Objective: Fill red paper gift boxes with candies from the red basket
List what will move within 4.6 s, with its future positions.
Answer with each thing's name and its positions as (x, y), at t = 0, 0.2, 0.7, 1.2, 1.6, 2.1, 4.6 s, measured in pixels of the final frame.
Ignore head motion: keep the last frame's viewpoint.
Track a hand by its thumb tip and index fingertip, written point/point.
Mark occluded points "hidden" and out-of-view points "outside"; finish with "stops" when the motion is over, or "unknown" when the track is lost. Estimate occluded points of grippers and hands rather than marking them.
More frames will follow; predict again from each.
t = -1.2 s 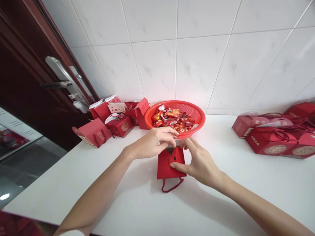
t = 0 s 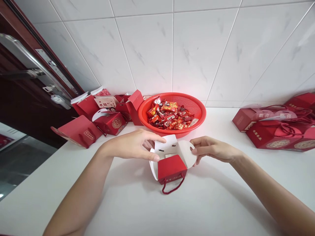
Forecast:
red paper gift box with cord handle: (171, 163) (170, 164) (170, 163) (172, 164) (173, 167) (171, 171) (156, 163)
left hand: (161, 160)/(167, 143) (156, 163)/(169, 139) (161, 153)/(170, 138) (159, 157)/(171, 139) (158, 162)/(171, 141) (159, 161)/(174, 141) unknown
right hand: (191, 154)/(197, 155) (194, 161)/(186, 158) (195, 170)/(185, 156) (204, 169)/(175, 159) (190, 181)/(171, 160) (191, 208)/(169, 193) (169, 189)/(159, 172)

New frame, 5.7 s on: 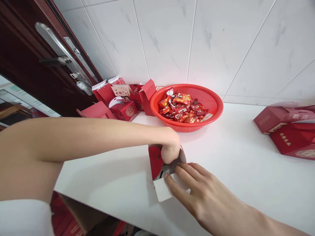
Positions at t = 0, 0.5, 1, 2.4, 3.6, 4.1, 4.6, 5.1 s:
red paper gift box with cord handle: (166, 169) (164, 170) (166, 167) (178, 150) stops
right hand: (180, 188)/(165, 178) (178, 190)/(164, 177) (180, 183)/(167, 173) (192, 144)/(193, 148) (189, 141)/(192, 147) (190, 142)/(193, 148) stops

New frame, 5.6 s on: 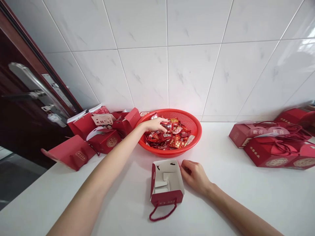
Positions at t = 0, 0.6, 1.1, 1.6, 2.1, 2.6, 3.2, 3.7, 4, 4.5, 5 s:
bunch of red wrapped candies: (165, 125) (171, 122) (173, 123) (178, 119) (179, 121) (181, 121) (179, 123) (177, 122) (175, 122) (179, 120) (184, 116)
left hand: (167, 133)/(170, 124) (174, 127)/(174, 123) (164, 129)/(166, 130) (165, 141)/(164, 139) (166, 144)/(169, 139) unknown
right hand: (182, 166)/(188, 175) (170, 125)/(171, 122) (175, 122)/(176, 119) (176, 122)/(178, 120) (175, 124)/(177, 121) (176, 120)/(178, 118) (175, 122)/(178, 121) (175, 126)/(174, 122) (173, 126)/(172, 122) (175, 123)/(175, 121) (178, 119)/(180, 117)

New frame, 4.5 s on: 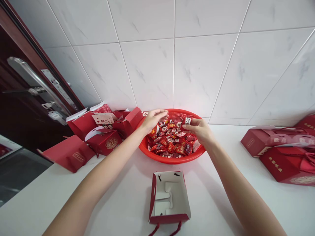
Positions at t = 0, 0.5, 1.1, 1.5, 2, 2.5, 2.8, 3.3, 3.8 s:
bunch of red wrapped candies: (186, 122) (191, 118) (190, 120) (190, 120) (189, 120) (188, 121) (188, 121) (188, 121) (196, 117)
left hand: (169, 113)/(168, 114) (155, 116)/(162, 113) (161, 123)/(162, 120) (163, 122)/(165, 121) (153, 148)/(161, 144) (162, 135)/(157, 137) (169, 132)/(166, 134) (173, 128)/(175, 129) (173, 134)/(179, 133)
right hand: (181, 126)/(180, 123) (185, 121)/(186, 118) (183, 122)/(186, 118) (183, 122)/(185, 119) (183, 123)/(184, 121) (182, 124)/(183, 121) (182, 124)/(182, 122) (182, 122)/(183, 120) (189, 118)/(191, 117)

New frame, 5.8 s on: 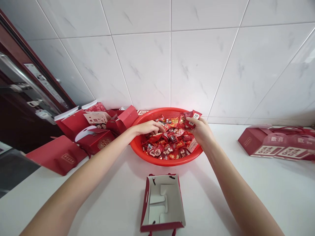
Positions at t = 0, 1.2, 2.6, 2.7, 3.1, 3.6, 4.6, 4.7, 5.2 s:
bunch of red wrapped candies: (192, 118) (199, 116) (200, 116) (199, 116) (199, 116) (198, 116) (189, 115) (185, 116) (178, 138)
left hand: (156, 133)/(164, 134) (166, 133)/(165, 135) (178, 140)/(179, 137) (178, 142)/(176, 139) (182, 137)/(177, 140) (177, 146)/(177, 142) (179, 112)/(176, 115) (176, 112)/(173, 116) (163, 140)/(166, 133)
right hand: (185, 117)/(188, 117) (195, 114)/(198, 114) (195, 114)/(199, 115) (195, 114)/(198, 114) (195, 114)/(198, 114) (195, 114)/(198, 115) (187, 117)/(189, 114) (184, 118)/(185, 114) (174, 147)/(172, 132)

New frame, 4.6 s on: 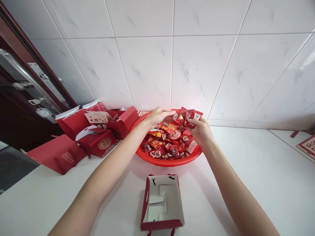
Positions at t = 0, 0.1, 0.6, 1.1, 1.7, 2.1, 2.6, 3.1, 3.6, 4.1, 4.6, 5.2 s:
red paper gift box with cord handle: (162, 202) (162, 202) (162, 202) (162, 202) (169, 211) (167, 212) (170, 217) (171, 219) (170, 218) stops
bunch of red wrapped candies: (188, 117) (185, 118) (179, 137) (169, 171) (181, 181) (176, 187) (170, 223) (171, 217) (168, 216) (166, 214) (165, 218) (162, 223)
left hand: (180, 114)/(176, 117) (176, 114)/(173, 118) (164, 141)/(167, 134) (149, 175)/(153, 159) (172, 211)/(155, 207) (151, 225)/(162, 205) outside/(173, 194) outside/(168, 202) outside/(166, 200) outside/(171, 188) outside/(170, 192) outside/(173, 185)
right hand: (187, 119)/(189, 116) (184, 120)/(185, 116) (175, 148)/(173, 134) (167, 190)/(156, 162) (182, 190)/(165, 179) (184, 197)/(158, 186) (190, 229)/outside (176, 216)/(172, 227) (182, 209)/(166, 215) (180, 206)/(171, 219) unknown

